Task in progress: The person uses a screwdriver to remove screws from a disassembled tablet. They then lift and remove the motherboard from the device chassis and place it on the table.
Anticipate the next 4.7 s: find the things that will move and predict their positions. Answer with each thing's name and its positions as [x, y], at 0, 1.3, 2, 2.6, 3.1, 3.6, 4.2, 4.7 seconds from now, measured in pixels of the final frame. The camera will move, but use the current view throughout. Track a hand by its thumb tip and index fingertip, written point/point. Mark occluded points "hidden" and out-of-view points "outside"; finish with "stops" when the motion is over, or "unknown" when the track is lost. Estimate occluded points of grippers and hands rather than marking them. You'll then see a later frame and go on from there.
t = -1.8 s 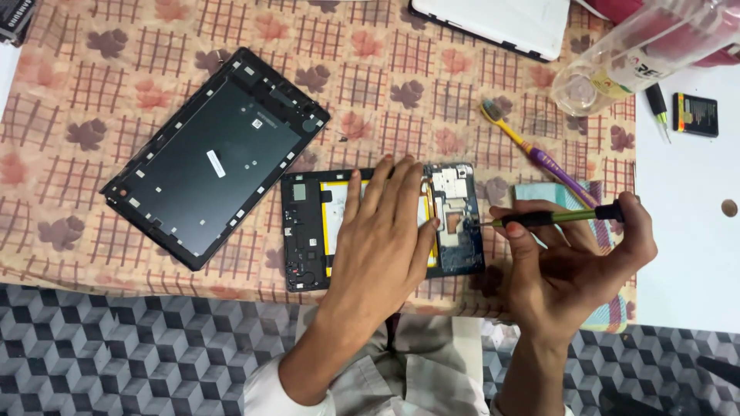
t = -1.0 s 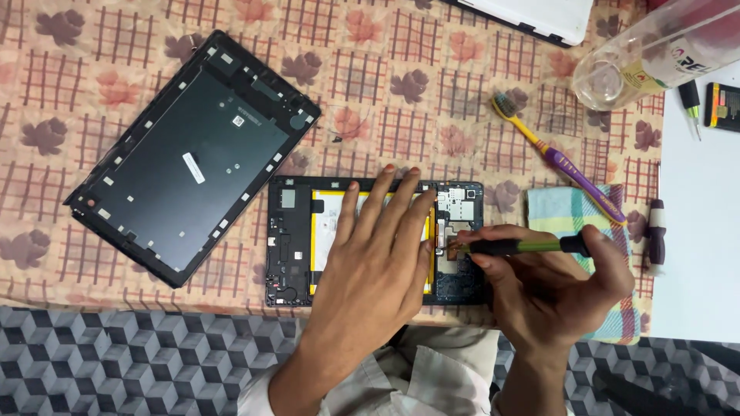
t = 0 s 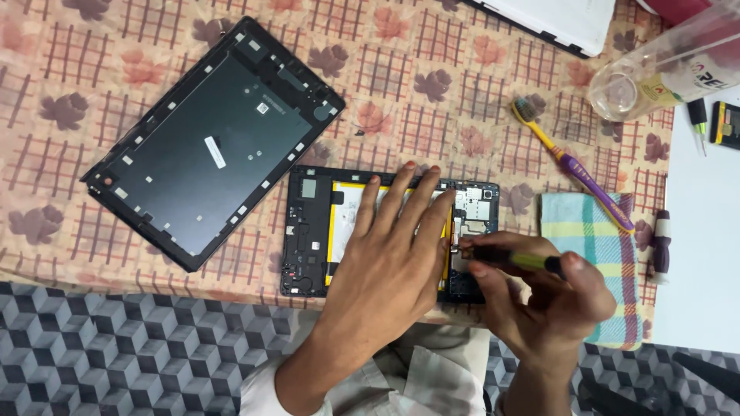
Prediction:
green and black precision screwdriver: [517, 259] [513, 237] [515, 242] [522, 238] [530, 233] [549, 237] [560, 237] [578, 237]
left hand: [436, 250]/[441, 194] [432, 256]/[436, 198] [432, 255]/[442, 206] [450, 272]/[441, 227] [448, 269]/[442, 229] [461, 273]/[451, 241] [299, 219]/[302, 198] [180, 177]/[181, 145]
right hand: [470, 267]/[553, 239] [473, 247]/[549, 210] [476, 254]/[552, 219] [473, 251]/[576, 216] [488, 248]/[580, 214] [501, 247]/[606, 221] [510, 244]/[625, 226] [525, 246]/[667, 229]

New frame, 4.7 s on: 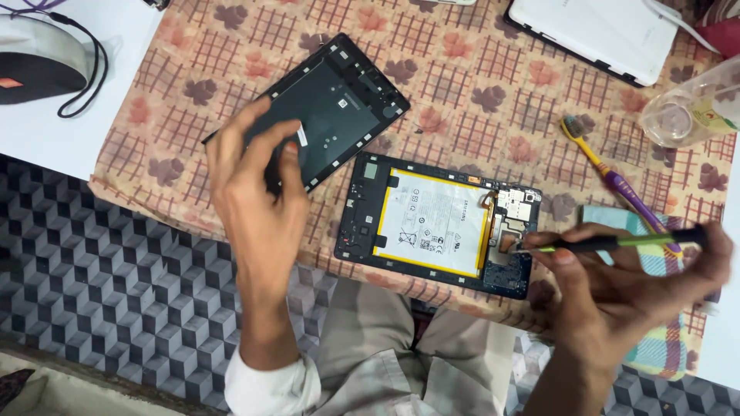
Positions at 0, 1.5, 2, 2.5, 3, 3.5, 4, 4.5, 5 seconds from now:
green and black precision screwdriver: [615, 242] [621, 237] [607, 228] [608, 215] stops
left hand: [291, 153]/[297, 129] [500, 233]/[495, 188] [499, 231]/[495, 186] [500, 232]/[499, 187] [501, 236]/[497, 190] [499, 237]/[498, 191] [500, 238]/[501, 190] [519, 254]/[527, 224] [515, 255]/[526, 226]
right hand: [564, 248]/[704, 237] [588, 234]/[686, 230] [562, 226]/[658, 211] [563, 225]/[664, 199] [567, 231]/[661, 195] [563, 230]/[662, 193] [566, 232]/[663, 197] [565, 235]/[662, 192] [571, 232]/[659, 192]

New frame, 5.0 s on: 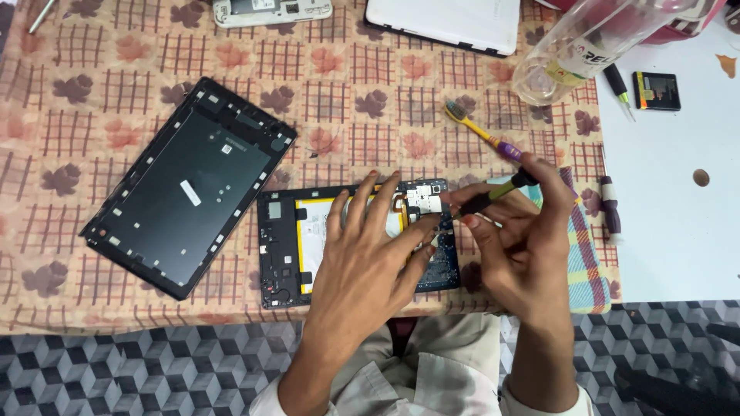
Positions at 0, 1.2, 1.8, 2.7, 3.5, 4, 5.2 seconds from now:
green and black precision screwdriver: [491, 195] [520, 200] [501, 204] [566, 204] [515, 193] [514, 205] [497, 210]
left hand: [428, 251]/[431, 220] [412, 239]/[413, 226] [426, 254]/[420, 237] [355, 220]/[345, 205] [409, 238]/[394, 194] [410, 242]/[396, 205] [411, 247]/[397, 210]
right hand: [469, 215]/[520, 161] [488, 212]/[584, 173] [470, 216]/[557, 170] [523, 222]/[631, 202] [492, 202]/[568, 168] [493, 214]/[559, 181] [471, 225]/[509, 179]

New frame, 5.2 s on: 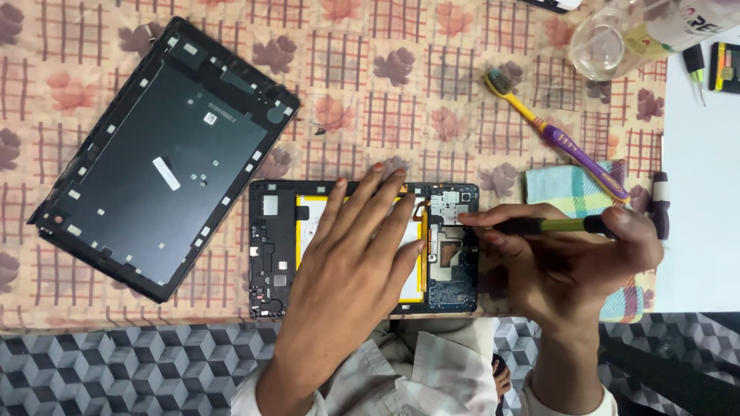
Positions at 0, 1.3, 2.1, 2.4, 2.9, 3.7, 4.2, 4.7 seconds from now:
green and black precision screwdriver: [543, 225] [548, 213] [545, 217] [544, 210] [546, 215] [545, 214] [537, 214] [540, 209]
left hand: [421, 247]/[407, 197] [463, 313]/[453, 215] [464, 320]/[450, 219] [460, 319]/[449, 216] [459, 318]/[449, 215] [460, 321]/[459, 220] [465, 325]/[455, 217] [474, 268]/[448, 220]
right hand: [500, 228]/[578, 197] [505, 213]/[595, 173] [509, 224]/[600, 186] [499, 218]/[595, 177] [502, 223]/[595, 193] [499, 223]/[609, 188] [489, 233]/[600, 182] [501, 230]/[594, 175]

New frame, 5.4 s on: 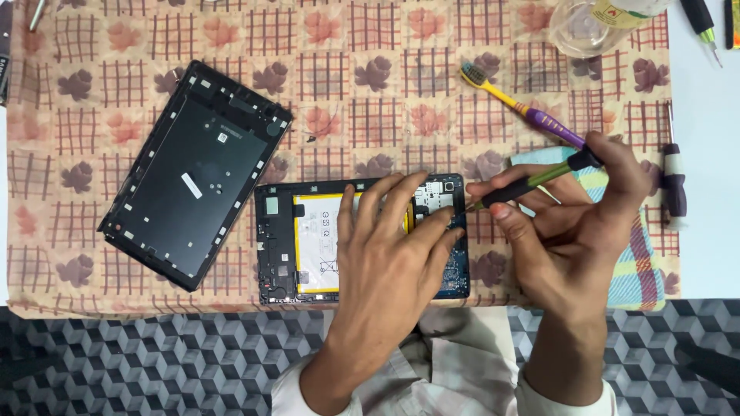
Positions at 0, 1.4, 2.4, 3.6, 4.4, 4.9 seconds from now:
green and black precision screwdriver: [530, 183] [586, 185] [603, 183] [602, 190] [599, 189] [603, 196]
left hand: [454, 238]/[445, 214] [430, 210]/[430, 196] [430, 225]/[431, 218] [444, 206]/[443, 191] [403, 200]/[424, 188] [426, 203]/[429, 204]
right hand: [502, 199]/[592, 149] [541, 202]/[671, 170] [551, 200]/[690, 165] [553, 197]/[686, 165] [555, 197]/[681, 162] [556, 202]/[685, 167]

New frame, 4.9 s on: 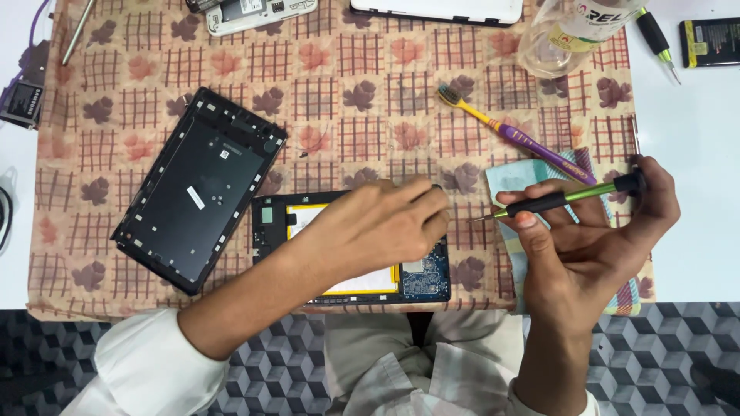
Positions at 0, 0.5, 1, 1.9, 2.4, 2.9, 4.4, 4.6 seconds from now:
green and black precision screwdriver: [562, 199] [555, 196] [552, 194] [495, 200] [462, 207] [457, 208] [566, 198] [573, 204]
left hand: [406, 211]/[408, 213] [426, 221]/[410, 211] [420, 216]/[412, 209] [386, 241]/[370, 240] [392, 250]/[371, 251] [382, 250]/[381, 222] [411, 218]/[405, 210] [377, 206]/[367, 200]
right hand: [519, 206]/[634, 169] [514, 204]/[627, 170] [513, 200]/[627, 164] [464, 211]/[538, 179] [443, 220]/[491, 174] [437, 229]/[476, 169] [513, 207]/[650, 179] [519, 213]/[655, 187]

